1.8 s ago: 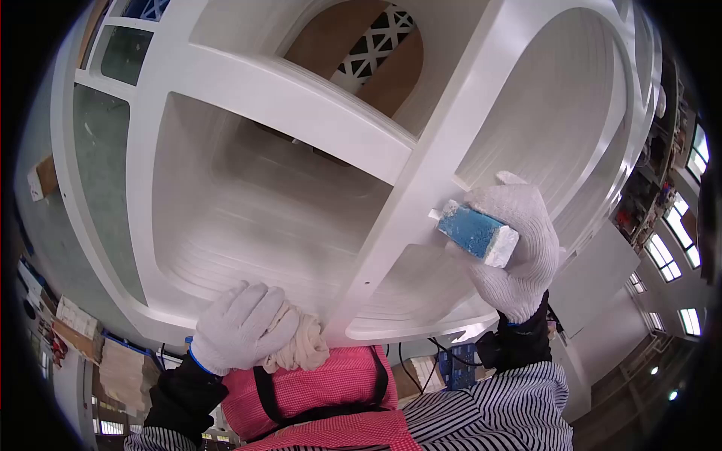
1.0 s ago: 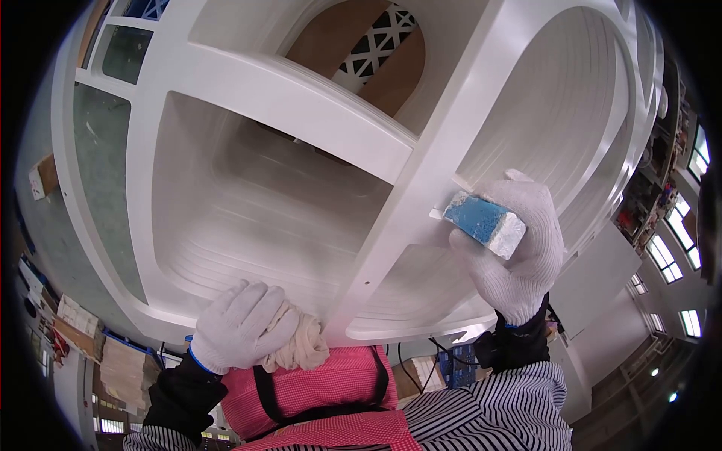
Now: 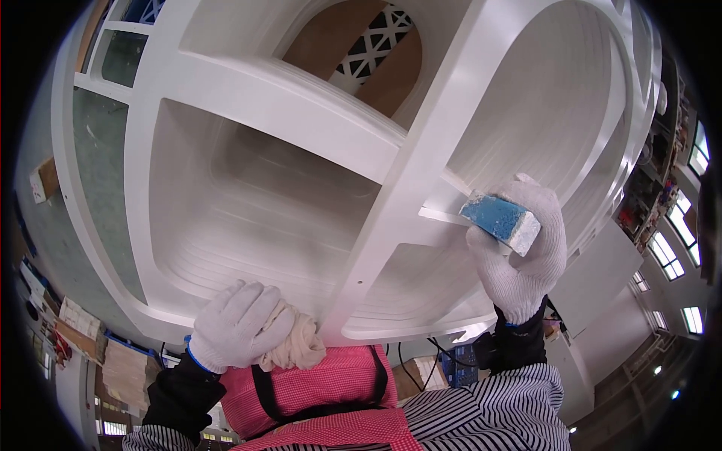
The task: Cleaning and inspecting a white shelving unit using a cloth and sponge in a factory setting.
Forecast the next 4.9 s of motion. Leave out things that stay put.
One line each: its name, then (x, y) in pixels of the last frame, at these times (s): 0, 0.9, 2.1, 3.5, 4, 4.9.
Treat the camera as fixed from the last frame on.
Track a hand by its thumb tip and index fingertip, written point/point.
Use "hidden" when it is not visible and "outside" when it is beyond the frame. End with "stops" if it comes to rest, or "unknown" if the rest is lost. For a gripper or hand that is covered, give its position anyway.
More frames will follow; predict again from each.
blue and white block: (501, 222) (483, 215) (462, 279) (468, 234) stops
right hand: (464, 234)/(492, 197) (449, 230)/(479, 189) (444, 292)/(462, 266) (441, 246)/(463, 209) (438, 252)/(462, 202) (440, 254)/(463, 204)

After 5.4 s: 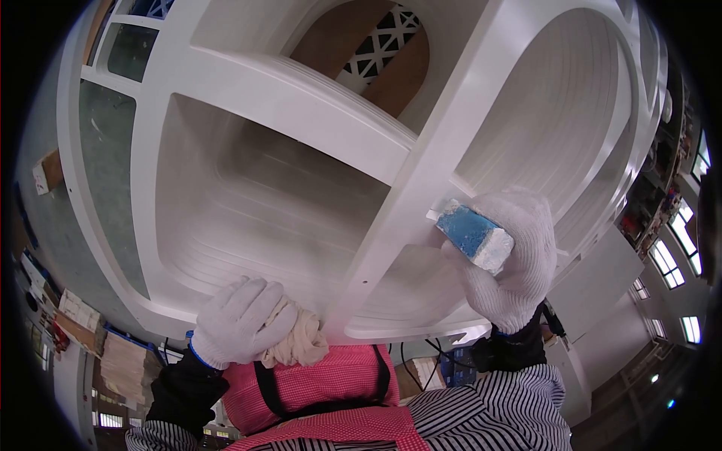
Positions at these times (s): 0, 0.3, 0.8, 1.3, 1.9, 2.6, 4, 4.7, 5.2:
blue and white block: (475, 237) (467, 235) (466, 231) (510, 246) (490, 210) (471, 224) (537, 201) (479, 241) (487, 202)
right hand: (447, 247)/(468, 212) (444, 243)/(469, 209) (441, 244)/(466, 206) (478, 253)/(515, 221) (451, 231)/(478, 194) (440, 235)/(461, 200) (568, 192)/(535, 177) (436, 258)/(476, 220) (446, 218)/(488, 182)

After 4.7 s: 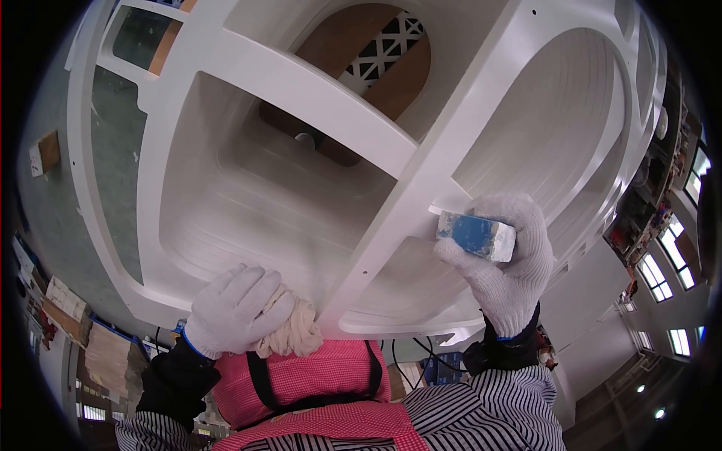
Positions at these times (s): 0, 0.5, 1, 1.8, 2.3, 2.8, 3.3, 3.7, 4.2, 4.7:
blue and white block: (476, 236) (485, 200) (476, 234) (449, 271) (404, 278) (414, 281) (416, 288) (406, 309) (494, 197) (482, 196)
crumpled beige cloth: (292, 328) (292, 328) (292, 328) (291, 330) (289, 327) (286, 322) (284, 320) (285, 319) (224, 89) (222, 106)
right hand: (435, 250)/(474, 216) (446, 213)/(486, 182) (442, 246)/(476, 213) (425, 295)/(461, 213) (396, 294)/(404, 218) (433, 284)/(444, 204) (426, 295)/(440, 209) (407, 314)/(393, 251) (466, 207)/(509, 174) (453, 209)/(492, 170)

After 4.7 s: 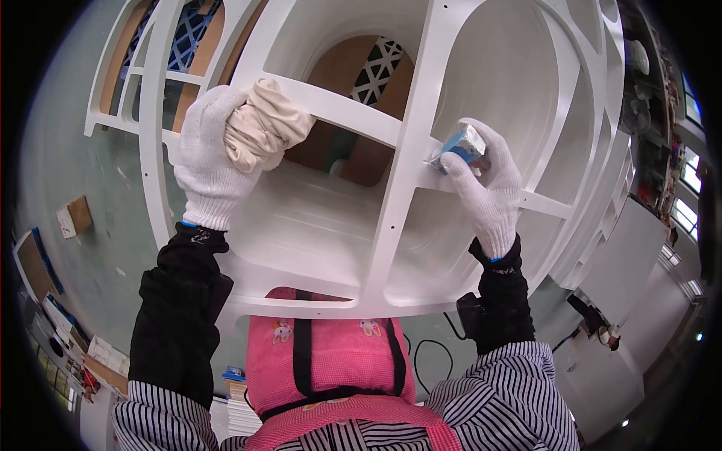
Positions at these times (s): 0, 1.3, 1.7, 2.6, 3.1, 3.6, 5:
blue and white block: (461, 147) (460, 158) (441, 159) (548, 162) (544, 161) (540, 159) (450, 165)
crumpled beige cloth: (265, 124) (262, 127) (259, 126) (441, 163) (303, 142) (360, 148) (226, 114)
left hand: (261, 125)/(242, 89) (257, 128)/(238, 90) (248, 128)/(236, 92) (419, 171)/(422, 151) (304, 168)/(288, 151) (335, 166)/(325, 156) (242, 135)/(212, 116)
right hand: (443, 162)/(463, 126) (443, 173)/(453, 134) (432, 177)/(444, 135) (548, 158)/(558, 154) (539, 158)/(554, 154) (537, 158)/(552, 154) (434, 181)/(450, 142)

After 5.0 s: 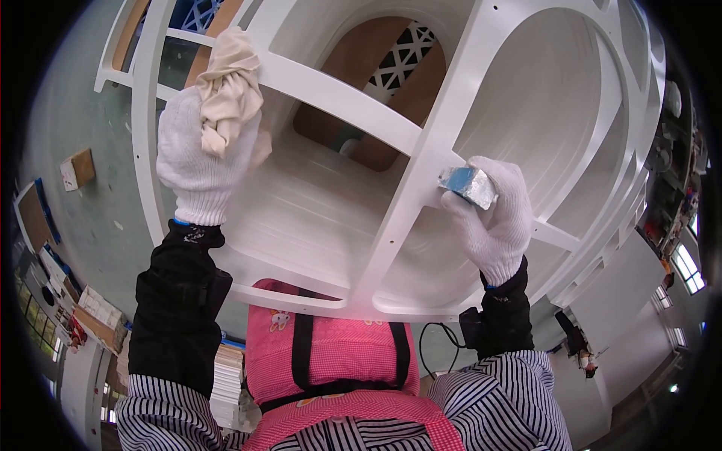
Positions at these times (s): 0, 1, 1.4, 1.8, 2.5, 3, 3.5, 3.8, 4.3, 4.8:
blue and white block: (468, 185) (512, 200) (493, 216) (497, 217) (504, 200) (493, 198) (474, 185) (476, 187) (471, 184) (476, 191)
right hand: (447, 197)/(473, 161) (544, 186)/(509, 181) (455, 217)/(488, 200) (468, 233)/(494, 192) (489, 215)/(509, 186) (472, 203)/(492, 176) (455, 199)/(471, 166) (457, 200)/(474, 168) (452, 197)/(469, 167) (457, 201)/(474, 171)

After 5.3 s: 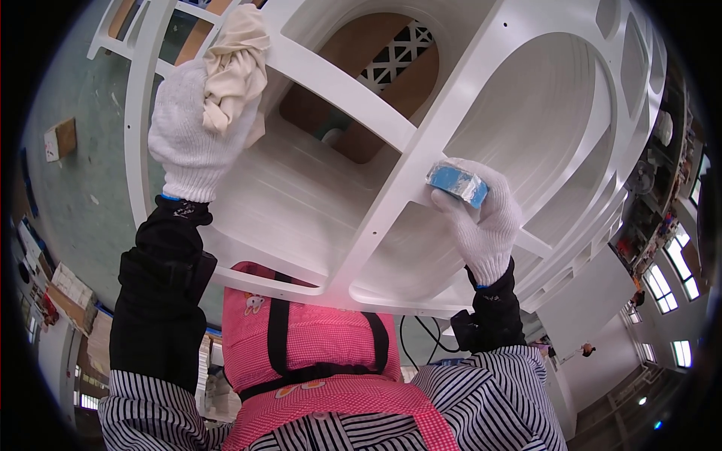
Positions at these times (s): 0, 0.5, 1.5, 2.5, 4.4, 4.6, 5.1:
blue and white block: (458, 183) (456, 185) (399, 221) (403, 248) (418, 292) (365, 368) (394, 365)
crumpled beige cloth: (236, 69) (232, 69) (215, 67) (210, 70) (228, 133) (275, 292) (375, 354)
left hand: (238, 98)/(214, 66) (239, 96)/(215, 66) (232, 91)/(209, 66) (223, 87)/(203, 73) (231, 148)/(227, 129) (276, 307)/(282, 270) (317, 272)/(322, 250)
right hand: (437, 195)/(456, 167) (437, 195)/(454, 167) (400, 233)/(420, 212) (406, 250)/(422, 231) (426, 296)/(414, 274) (377, 376)/(362, 349) (405, 372)/(402, 350)

